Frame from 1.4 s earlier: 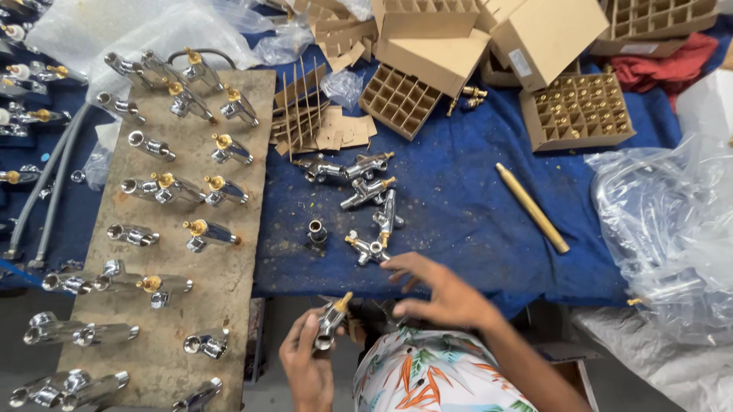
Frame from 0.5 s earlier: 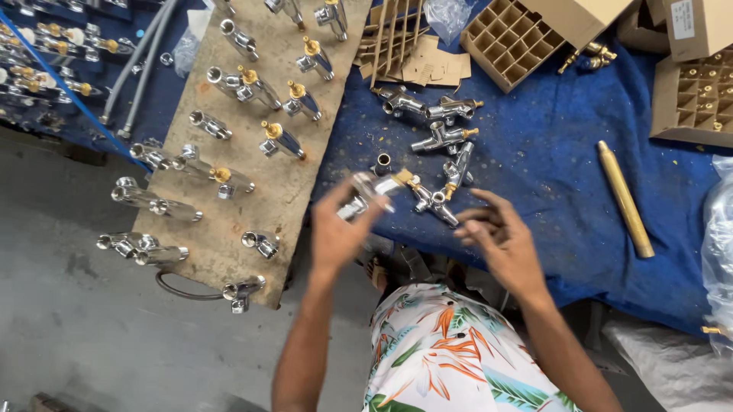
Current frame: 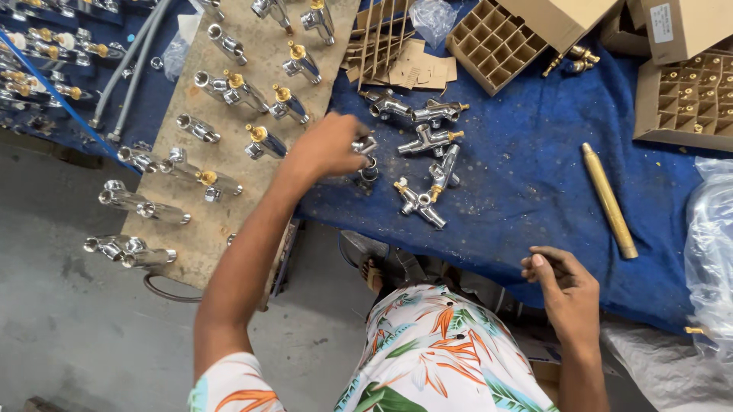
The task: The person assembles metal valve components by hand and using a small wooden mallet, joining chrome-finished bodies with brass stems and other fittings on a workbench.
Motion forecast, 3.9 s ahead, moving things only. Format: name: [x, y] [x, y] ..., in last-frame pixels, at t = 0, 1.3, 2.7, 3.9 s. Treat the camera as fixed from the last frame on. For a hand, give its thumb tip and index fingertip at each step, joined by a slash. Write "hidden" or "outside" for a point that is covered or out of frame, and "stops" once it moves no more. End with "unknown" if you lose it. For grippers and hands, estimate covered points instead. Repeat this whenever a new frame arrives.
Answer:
long brass rod tool: [609, 200] [604, 194] [443, 202] [410, 190]
left hand: [360, 159]/[366, 140] [391, 137]/[374, 117] [378, 128]/[364, 145] [390, 135]/[381, 150]
right hand: [536, 257]/[532, 249] [605, 204]/[593, 222] [453, 212]/[466, 235] [426, 201]/[437, 227]

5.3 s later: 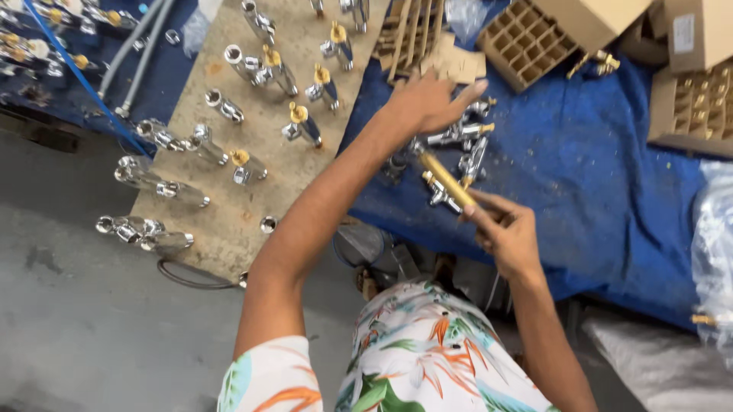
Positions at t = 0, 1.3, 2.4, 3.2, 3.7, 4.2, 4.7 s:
long brass rod tool: [451, 185] [436, 191] [443, 200] [508, 212] [552, 176] [583, 182] [583, 182]
chrome valve body: [410, 147] hidden [418, 154] [420, 148] [380, 200] [408, 275] [397, 263]
brass valve stem: hidden hidden hidden hidden [423, 146] [427, 131] [607, 86]
left hand: [480, 96]/[452, 87] [492, 109]/[474, 68] [495, 111]/[470, 81] [434, 130]/[427, 121] [381, 169]/[378, 176] [399, 249]/[416, 249] [388, 240]/[406, 236]
right hand: [467, 210]/[466, 192] [440, 220]/[445, 204] [448, 227]/[455, 210] [531, 235]/[529, 218] [557, 197]/[568, 182] [421, 141]/[418, 126] [596, 93]/[621, 67]

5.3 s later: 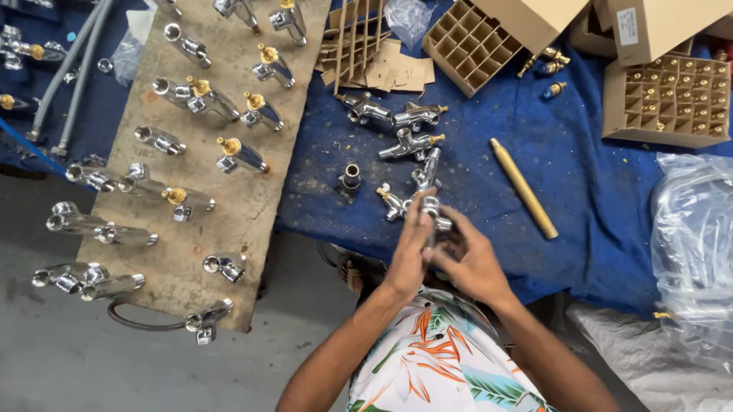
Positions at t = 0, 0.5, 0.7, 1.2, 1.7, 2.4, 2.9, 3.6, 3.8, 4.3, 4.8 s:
long brass rod tool: [523, 188] [523, 188] [523, 188] [523, 188] [523, 188] [523, 188] [523, 188] [517, 184] [514, 184] [522, 201] [461, 221]
chrome valve body: [429, 221] [496, 181] [466, 212] [452, 228] [459, 239] [563, 167] [577, 181] [571, 201] stops
chrome valve body: [427, 171] [427, 171] [427, 171] [427, 171] [427, 171] [427, 171] [427, 171] [431, 166] [403, 155] [333, 140] [349, 157]
brass valve stem: [416, 199] [416, 199] [416, 199] [416, 199] [416, 199] [416, 199] [416, 199] [398, 202] [392, 203] hidden hidden
left hand: [423, 216]/[431, 191] [427, 236]/[418, 203] [440, 232]/[437, 199] [438, 241]/[444, 213] [455, 247]/[463, 216] [431, 248]/[436, 239] [399, 222]/[394, 213] [448, 180]/[429, 173] [396, 156]/[408, 153] [343, 133]/[341, 129] [370, 145]/[361, 158]
right hand: [426, 254]/[436, 207] [486, 186]/[499, 159] [455, 224]/[467, 189] [449, 248]/[460, 210] [462, 252]/[470, 211] [567, 168]/[582, 139] [570, 195]/[609, 161] [520, 209]/[536, 193] [520, 209]/[533, 195] [525, 217]/[516, 233] [475, 243]/[474, 234]

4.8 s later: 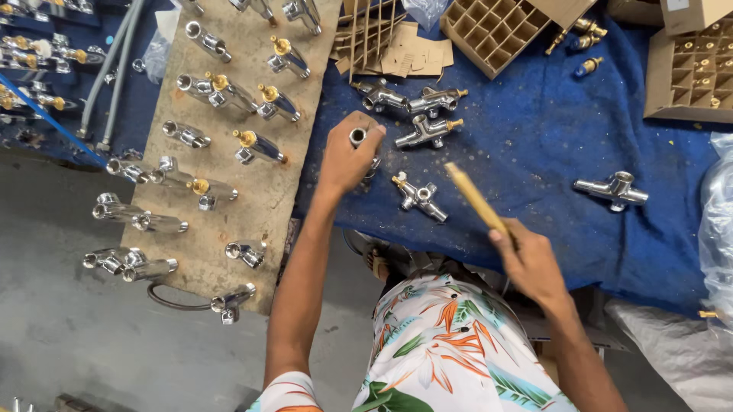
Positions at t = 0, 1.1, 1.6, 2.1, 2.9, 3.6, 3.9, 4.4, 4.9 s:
long brass rod tool: [482, 207] [413, 189] [405, 200] [405, 214] [400, 199] [393, 204] [393, 206] [390, 204] [384, 205]
chrome valve body: [361, 142] [367, 152] [356, 149] [352, 148] [363, 149] [367, 154] stops
left hand: [383, 129]/[375, 143] [362, 128]/[370, 142] [356, 131]/[368, 137] [355, 127]/[367, 136] [397, 71]/[379, 84] [430, 96]/[409, 58] [429, 100]/[412, 56] [429, 96]/[418, 51] [430, 103]/[422, 60]
right hand: [496, 230]/[497, 221] [433, 207]/[427, 215] [423, 227]/[424, 207] [427, 245]/[427, 223] [413, 225]/[413, 210] [401, 226]/[409, 211] [401, 229]/[409, 216] [397, 234]/[407, 218] [391, 236]/[402, 220]

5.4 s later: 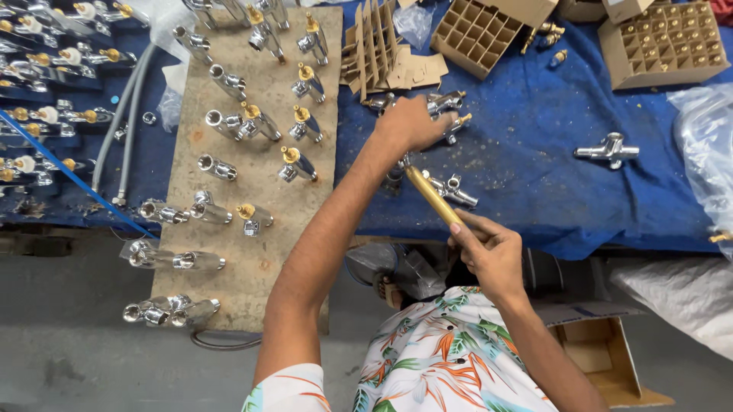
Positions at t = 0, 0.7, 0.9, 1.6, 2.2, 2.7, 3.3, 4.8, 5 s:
long brass rod tool: [438, 203] [525, 165] [514, 168] [526, 167] [538, 165] [538, 165] [538, 165] [519, 194] [493, 194]
chrome valve body: [401, 162] [395, 150] [401, 146] [417, 227] [534, 147] [559, 148] stops
chrome valve body: [451, 190] [451, 190] [451, 190] [451, 190] [451, 190] [451, 190] [455, 186] [400, 144] [406, 140]
brass valve stem: hidden hidden hidden [455, 116] [552, 53] stops
left hand: [457, 116]/[423, 108] [426, 145]/[405, 133] [439, 123]/[416, 116] [395, 200]/[417, 193] [525, 134]/[523, 136] [491, 169]/[474, 155] [467, 205]/[448, 169] [411, 131]/[421, 122] [422, 131]/[424, 126]
right hand: [454, 225]/[454, 211] [534, 185]/[542, 169] [522, 187]/[531, 169] [446, 116]/[451, 100] [540, 172]/[549, 129] [565, 155]/[569, 134] [563, 156]/[571, 137] [537, 220]/[519, 205] [517, 212]/[501, 202]

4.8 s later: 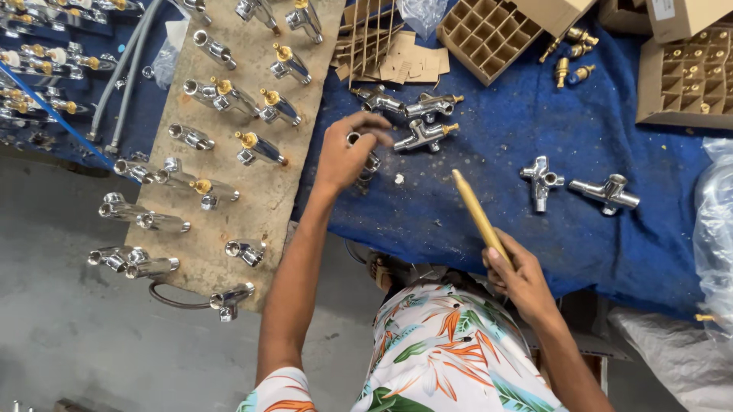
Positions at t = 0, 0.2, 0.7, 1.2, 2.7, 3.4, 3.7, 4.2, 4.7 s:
long brass rod tool: [481, 220] [453, 213] [417, 201] [407, 196] [380, 212] [442, 222] [491, 192] stops
chrome valve body: [360, 147] [367, 144] [367, 150] [363, 158] [371, 161] [373, 158] [377, 137] [330, 152] [346, 230]
brass valve stem: hidden hidden hidden hidden hidden hidden hidden [373, 156] [553, 81]
left hand: [370, 136]/[385, 127] [383, 137]/[387, 132] [387, 150]/[390, 150] [389, 82]/[408, 121] [441, 119]/[430, 71] [445, 108]/[421, 89] [393, 148]/[365, 134] [345, 143]/[348, 153] [354, 216]/[361, 222]
right hand: [490, 251]/[484, 230] [470, 238]/[463, 222] [435, 221]/[428, 208] [428, 217]/[419, 207] [392, 233]/[395, 225] [459, 251]/[462, 241] [495, 210]/[508, 201] [379, 179]/[390, 144] [532, 89]/[548, 76]

